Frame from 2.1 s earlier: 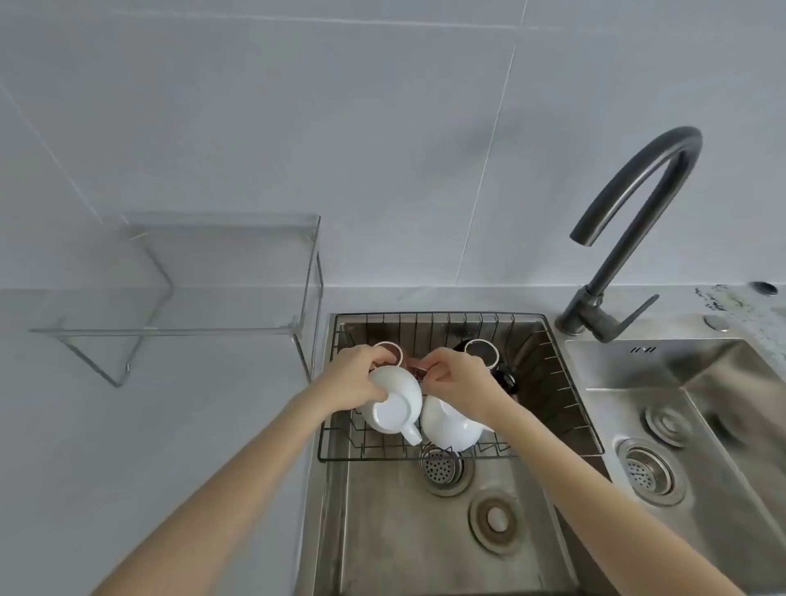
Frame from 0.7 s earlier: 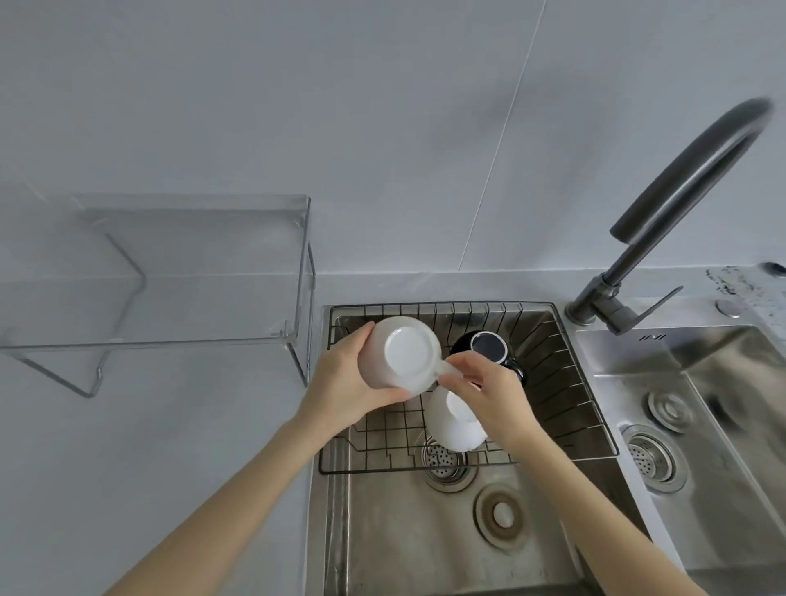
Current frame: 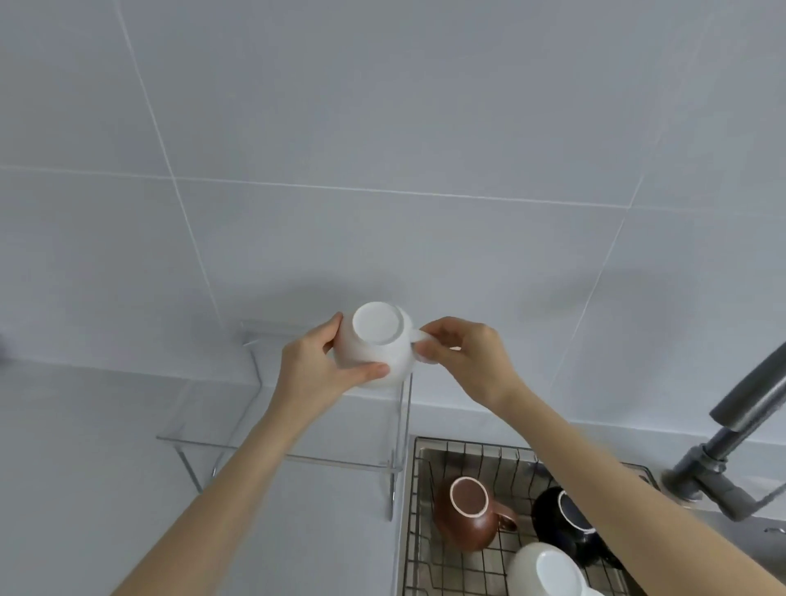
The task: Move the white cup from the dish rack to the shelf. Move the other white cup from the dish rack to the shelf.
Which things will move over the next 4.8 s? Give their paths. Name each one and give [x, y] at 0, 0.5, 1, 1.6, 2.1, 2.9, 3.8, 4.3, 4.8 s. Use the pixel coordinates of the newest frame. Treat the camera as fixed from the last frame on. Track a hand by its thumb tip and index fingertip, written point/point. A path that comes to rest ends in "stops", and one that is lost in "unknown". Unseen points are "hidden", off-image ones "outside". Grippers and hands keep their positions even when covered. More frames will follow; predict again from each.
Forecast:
white ceramic cup: [376, 344] [272, 352] [261, 350] stops
white ceramic cup: [547, 576] [547, 576] [547, 576] [547, 576] [547, 576] [547, 576] [537, 586] [496, 455] [335, 387]
left hand: [389, 374]/[362, 339] [274, 369]/[260, 329] [257, 362]/[250, 323] [259, 359]/[255, 334] [371, 380]/[364, 341] outside/[523, 530] outside/[523, 534] [509, 495]/[476, 411] [324, 415]/[325, 351]
right hand: [417, 344]/[415, 342] [299, 345]/[301, 342] [284, 343]/[286, 341] [289, 342]/[286, 337] [391, 345]/[379, 334] [611, 588]/[596, 572] outside/[583, 586] [548, 467]/[549, 458] [364, 386]/[367, 379]

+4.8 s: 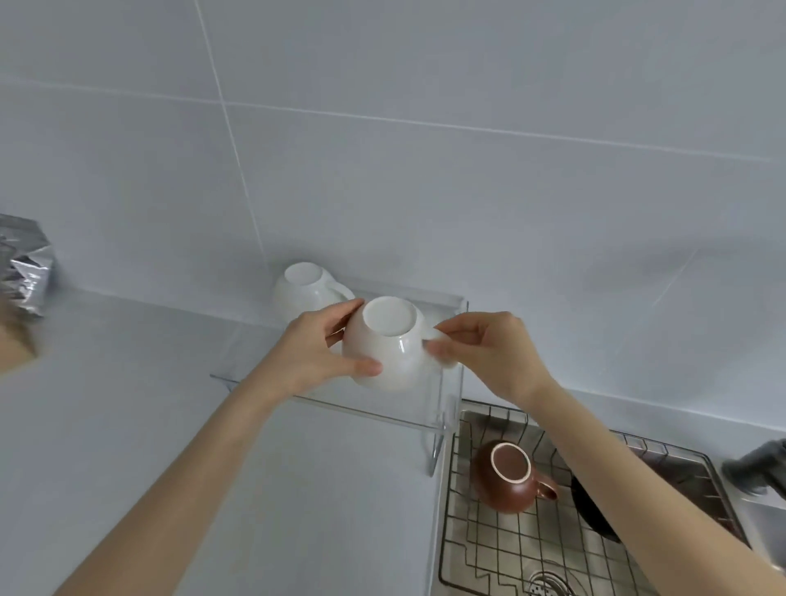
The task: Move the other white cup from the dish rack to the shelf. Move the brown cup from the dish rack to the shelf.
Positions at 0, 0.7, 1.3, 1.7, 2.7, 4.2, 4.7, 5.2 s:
white ceramic cup: [388, 343] [276, 347] [271, 350] [270, 348] [262, 347] stops
brown ceramic cup: [505, 476] [505, 476] [505, 476] [505, 476] [513, 474] [520, 351] [413, 303] [401, 314]
left hand: [382, 372]/[384, 305] [252, 373]/[260, 314] [244, 375]/[256, 317] [256, 373]/[267, 317] [530, 502]/[518, 433] [526, 369]/[518, 303] [413, 314]/[420, 267] [395, 323]/[403, 280]
right hand: [425, 346]/[429, 339] [296, 343]/[302, 341] [290, 346]/[295, 343] [303, 353]/[304, 322] [565, 469]/[560, 449] [568, 372]/[570, 363] [445, 314]/[446, 309] [429, 323]/[430, 318]

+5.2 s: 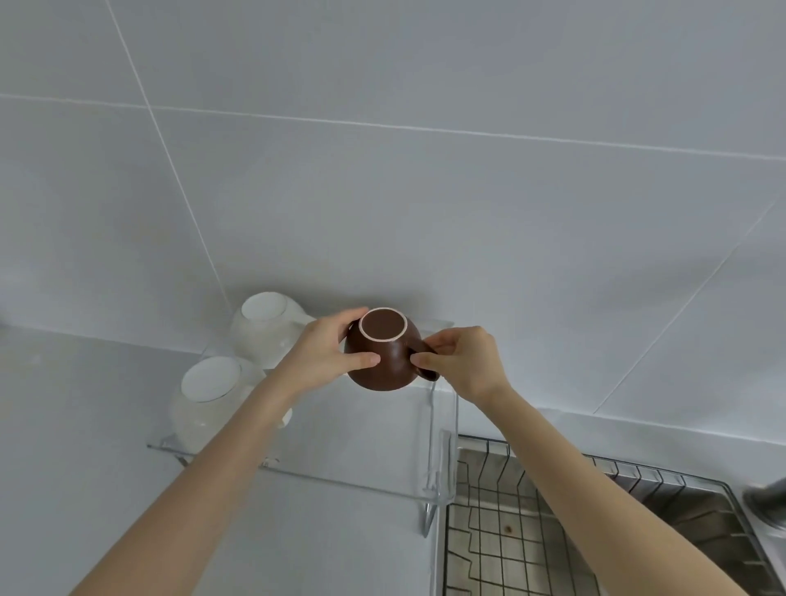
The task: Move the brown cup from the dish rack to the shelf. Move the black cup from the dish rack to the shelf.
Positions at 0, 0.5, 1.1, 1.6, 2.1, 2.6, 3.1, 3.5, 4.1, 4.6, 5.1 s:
black ceramic cup: [633, 541] [633, 541] [633, 541] [632, 543] [631, 542] [639, 500] [526, 411] [380, 414] [365, 431] stops
left hand: [376, 363]/[383, 313] [375, 363]/[385, 313] [598, 477]/[573, 405] [626, 584]/[600, 498] [636, 576]/[611, 496] [643, 539]/[613, 449] [525, 455]/[500, 357] [383, 455]/[377, 379] [357, 464]/[344, 385] [358, 463]/[336, 378] [354, 465]/[338, 384]
right hand: [416, 361]/[417, 355] [419, 362]/[423, 363] [648, 437]/[636, 421] [677, 585]/[673, 561] [675, 572]/[674, 560] [690, 524]/[699, 517] [587, 420]/[583, 415] [429, 407]/[428, 399] [410, 424]/[411, 421] [417, 438]/[411, 409] [436, 432]/[423, 419]

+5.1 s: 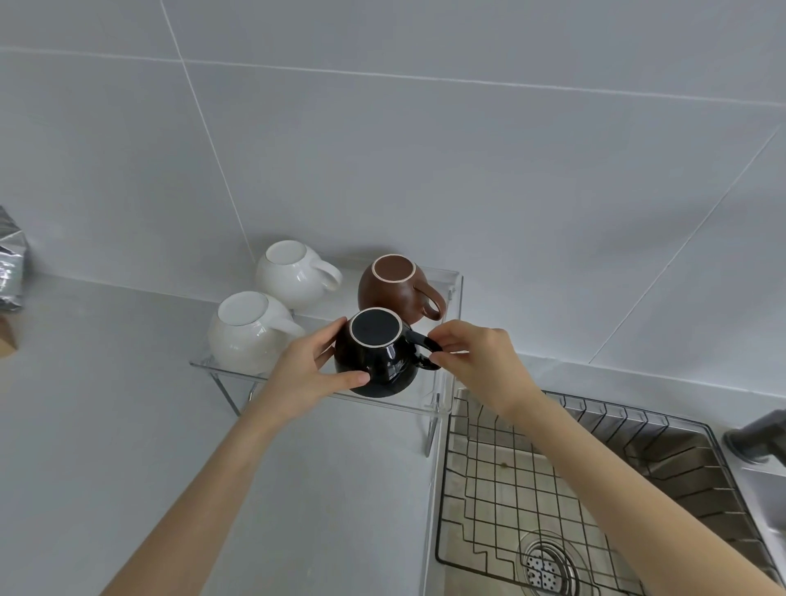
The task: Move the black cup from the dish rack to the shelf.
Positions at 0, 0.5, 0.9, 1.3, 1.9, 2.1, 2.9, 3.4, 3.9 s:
left hand: [366, 382]/[352, 318] [369, 382]/[355, 318] [383, 283]/[389, 262] [387, 285]/[392, 259] [387, 288]/[384, 263] [386, 287]/[383, 263] [251, 359]/[226, 297] [257, 357]/[236, 300] [259, 357]/[243, 302]
right hand: [438, 358]/[426, 346] [436, 357]/[427, 345] [443, 302]/[442, 292] [438, 303]/[433, 295] [443, 295]/[433, 286] [443, 296]/[434, 286] [324, 315]/[314, 293] [312, 339]/[303, 330] [314, 336]/[306, 328]

